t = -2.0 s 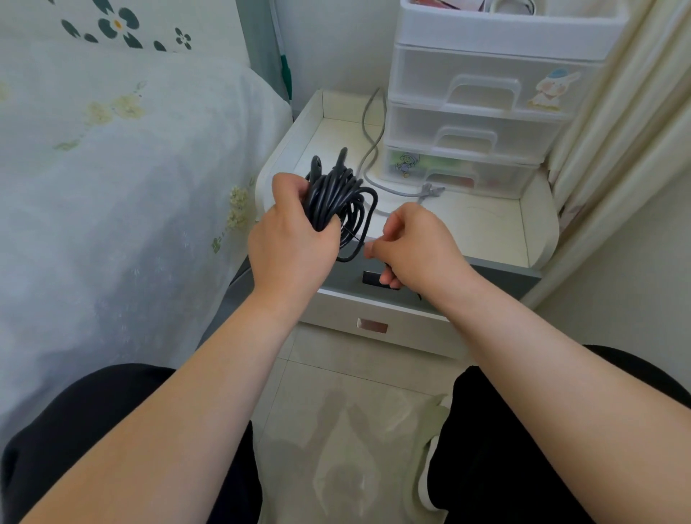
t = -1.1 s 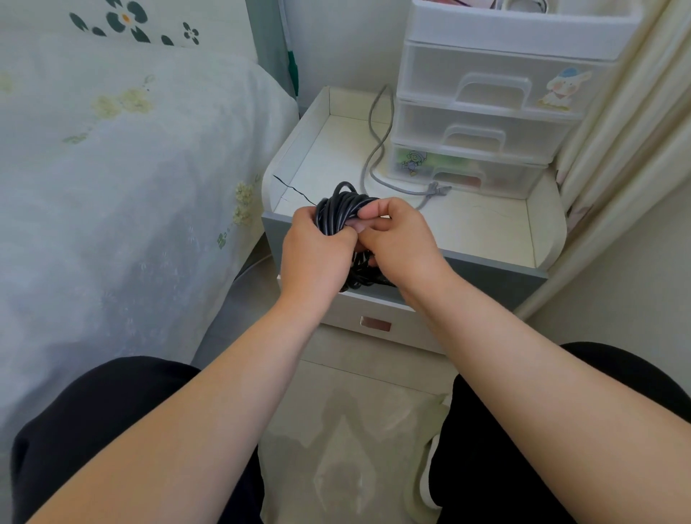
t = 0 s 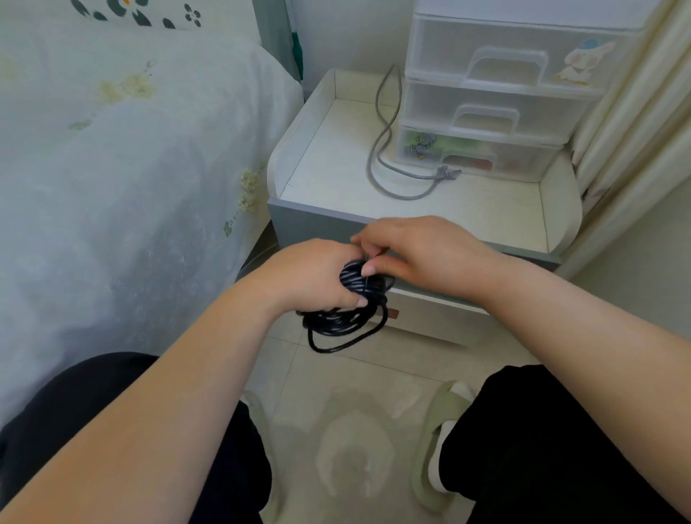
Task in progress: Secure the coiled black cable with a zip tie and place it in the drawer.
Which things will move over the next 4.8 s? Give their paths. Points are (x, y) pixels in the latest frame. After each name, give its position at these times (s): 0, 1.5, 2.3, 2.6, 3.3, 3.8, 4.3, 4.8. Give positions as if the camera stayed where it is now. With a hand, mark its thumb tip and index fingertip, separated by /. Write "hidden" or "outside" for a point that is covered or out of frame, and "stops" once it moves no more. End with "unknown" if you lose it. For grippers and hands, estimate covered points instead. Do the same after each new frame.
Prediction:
coiled black cable: (348, 303) (307, 252) (343, 314) (354, 296) (347, 325) (361, 295) (342, 326) (359, 302)
black twist tie: (365, 279) hidden (359, 277) (365, 250) (355, 274) (356, 278) (357, 281) (362, 259)
left hand: (368, 299)/(365, 278) (333, 274)/(338, 274) (363, 298)/(356, 280) (351, 280)/(340, 274) (370, 310)/(351, 300) (354, 279)/(349, 281) (360, 316)/(339, 304) (368, 285)/(348, 280)
right hand: (362, 264)/(380, 258) (357, 252)/(354, 271) (342, 248)/(353, 245) (363, 249)/(388, 264) (358, 256)/(366, 260) (360, 256)/(365, 274) (362, 270)/(359, 270) (371, 252)/(398, 276)

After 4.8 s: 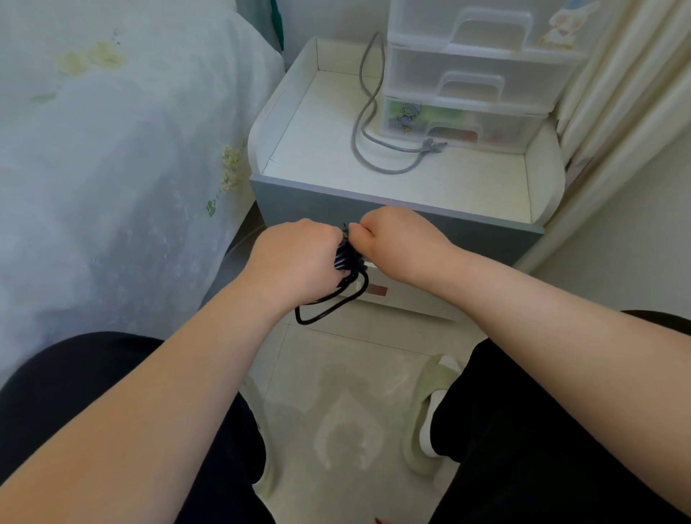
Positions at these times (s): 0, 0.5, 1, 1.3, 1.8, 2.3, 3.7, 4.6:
coiled black cable: (343, 274) (332, 271) (353, 245) (330, 189) (365, 195) (370, 200) (377, 198) (385, 185)
black twist tie: (345, 230) (329, 209) (331, 179) (274, 137) (311, 148) (319, 144) (328, 143) (338, 125)
left hand: (352, 258)/(332, 252) (351, 249)/(324, 252) (373, 228)/(358, 227) (328, 162)/(303, 181) (359, 169)/(331, 190) (367, 171)/(347, 191) (378, 166)/(370, 181) (393, 143)/(373, 169)
right hand: (354, 223)/(382, 246) (343, 211)/(335, 220) (385, 141)/(369, 177) (395, 166)/(387, 176) (393, 171)/(386, 175) (394, 198)/(384, 188) (409, 164)/(359, 191) (386, 182)/(389, 166)

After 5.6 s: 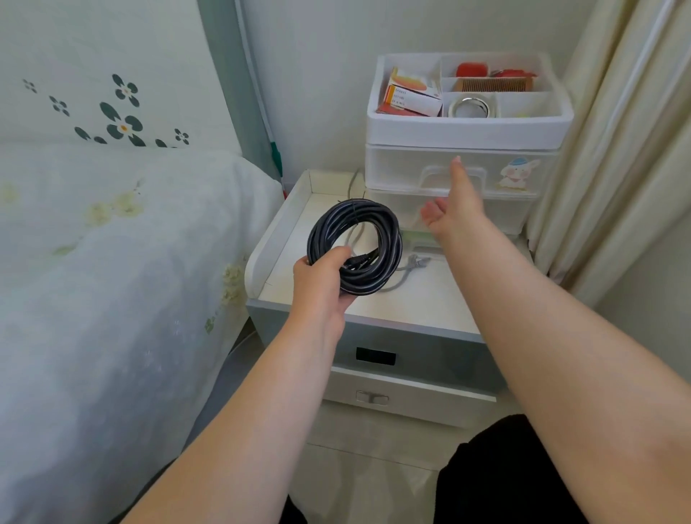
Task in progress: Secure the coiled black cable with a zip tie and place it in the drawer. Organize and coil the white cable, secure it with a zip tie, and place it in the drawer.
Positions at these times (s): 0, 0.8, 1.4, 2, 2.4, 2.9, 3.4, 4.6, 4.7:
coiled black cable: (355, 246) (341, 214) (395, 165) (423, 166) (431, 155) hidden hidden hidden hidden
black twist tie: (349, 201) (335, 168) (402, 127) hidden hidden hidden hidden hidden hidden
light grey network cable: (402, 274) (402, 274) (402, 274) (402, 274) (402, 274) (402, 274) (328, 258) (211, 401) (214, 410)
clear plastic drawer with rabbit sticker: (458, 173) (468, 203) (533, 197) (533, 197) (456, 188) (452, 166) (449, 173) stops
left hand: (353, 253)/(340, 251) (331, 212)/(328, 217) (322, 162)/(375, 170) (329, 183)/(358, 202) (329, 195)/(354, 215) (316, 206)/(334, 225) (288, 231)/(301, 243) (212, 242)/(243, 268) (254, 266)/(269, 304)
right hand: (451, 154)/(444, 189) (452, 215)/(445, 209) (410, 192)/(406, 148) (421, 186)/(422, 148) (432, 174)/(434, 142) (419, 175)/(407, 147) (372, 278)/(371, 278) (276, 400)/(276, 385) (272, 394)/(280, 386)

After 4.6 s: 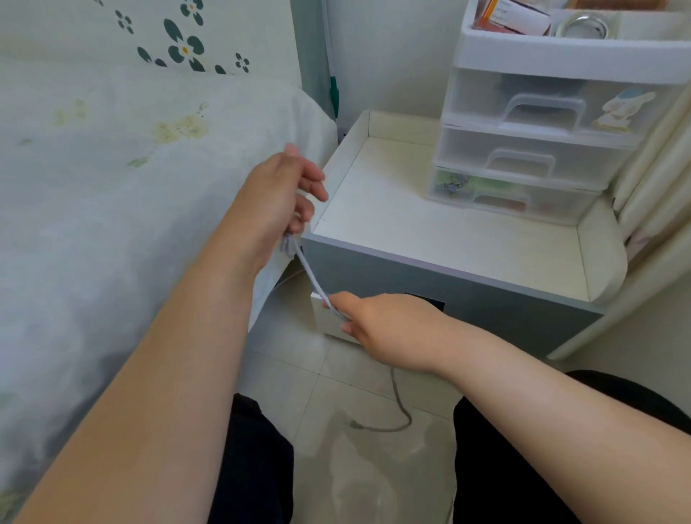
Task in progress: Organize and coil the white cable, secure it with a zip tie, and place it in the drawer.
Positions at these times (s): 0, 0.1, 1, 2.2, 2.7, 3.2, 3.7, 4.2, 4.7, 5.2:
light grey network cable: (315, 283) (318, 292) (424, 248) (393, 264) (425, 222) (373, 218) (377, 234) (407, 256) (434, 283) (444, 259)
left hand: (296, 150)/(323, 181) (334, 181)/(345, 222) (388, 190)/(432, 215) (393, 234)/(382, 267) (359, 156)/(366, 188) (315, 153)/(335, 178) (340, 173)/(384, 194) (372, 202)/(402, 220) (369, 191)/(391, 241) (388, 209)/(412, 242)
right hand: (340, 318)/(339, 306) (340, 310)/(345, 306) (411, 203)/(385, 224) (395, 250)/(405, 246) (423, 208)/(405, 219) (368, 261)/(348, 251) (362, 254)/(362, 267) (370, 241)/(386, 255) (392, 200)/(390, 223) (419, 184)/(417, 215)

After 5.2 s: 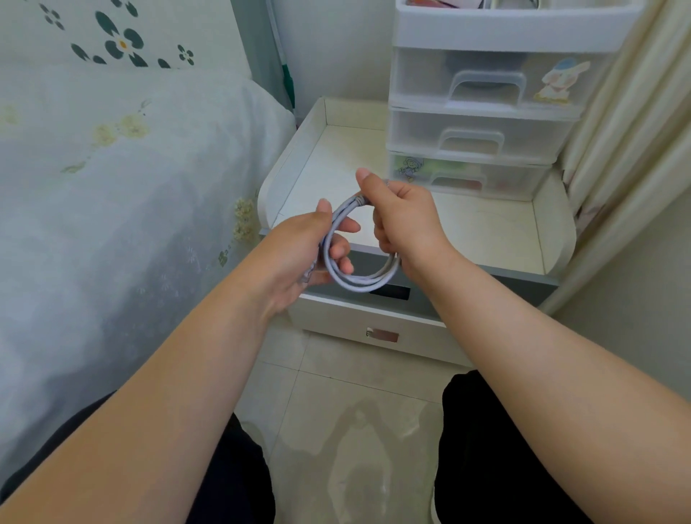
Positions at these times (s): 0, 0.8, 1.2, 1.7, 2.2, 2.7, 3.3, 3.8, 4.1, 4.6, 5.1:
light grey network cable: (356, 246) (363, 239) (350, 222) (344, 201) (347, 202) (346, 213) (344, 259) (350, 267) (351, 270) (346, 274) (344, 282)
white twist tie: hidden hidden (431, 171) (343, 198) (346, 207) (340, 207) (337, 213) (334, 219) (324, 216) (328, 218) (332, 223)
left hand: (330, 198)/(359, 230) (332, 209)/(335, 237) (317, 196)/(324, 215) (320, 186)/(326, 210) (331, 192)/(335, 208) (330, 193)/(340, 210) (325, 206)/(333, 224) (328, 217)/(342, 236) (329, 220)/(340, 241) (325, 215)/(334, 241) (334, 226)/(337, 245)
right hand: (359, 170)/(362, 202) (501, 230)/(521, 209) (439, 191)/(429, 197) (358, 221)/(358, 229) (347, 208)/(353, 225) (339, 200)/(344, 220) (345, 238)/(336, 208) (351, 219)/(343, 221) (347, 218)/(339, 216) (346, 225)/(343, 227) (351, 236)/(336, 231)

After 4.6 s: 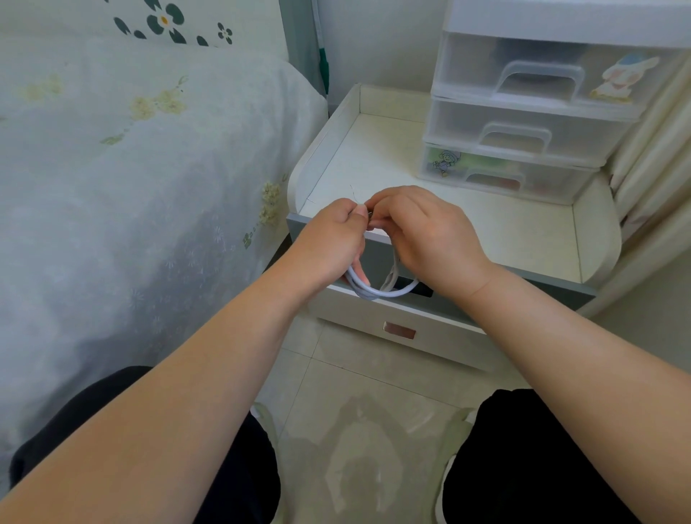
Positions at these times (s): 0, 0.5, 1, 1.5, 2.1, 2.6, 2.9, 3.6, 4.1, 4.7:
light grey network cable: (378, 265) (375, 273) (354, 306) (364, 294) (344, 199) (357, 215) (374, 234) (362, 205) (395, 225) (391, 207)
white twist tie: (364, 205) (368, 211) (359, 268) (370, 235) (384, 195) (388, 202) (391, 206) (396, 215) (416, 192) (432, 193)
left hand: (361, 203)/(368, 229) (369, 215)/(371, 234) (355, 264)/(363, 277) (353, 246)/(370, 255) (401, 240)/(372, 183) (311, 151)/(379, 220) (368, 185)/(377, 216) (341, 203)/(351, 221) (379, 267)/(393, 273) (362, 241)/(387, 188)
right hand: (382, 214)/(378, 216) (386, 226)/(372, 220) (366, 253)/(359, 253) (370, 249)/(360, 246) (389, 203)/(387, 196) (355, 254)/(361, 255) (368, 271)/(370, 276) (400, 210)/(402, 213) (420, 190)/(417, 200) (429, 209)/(438, 207)

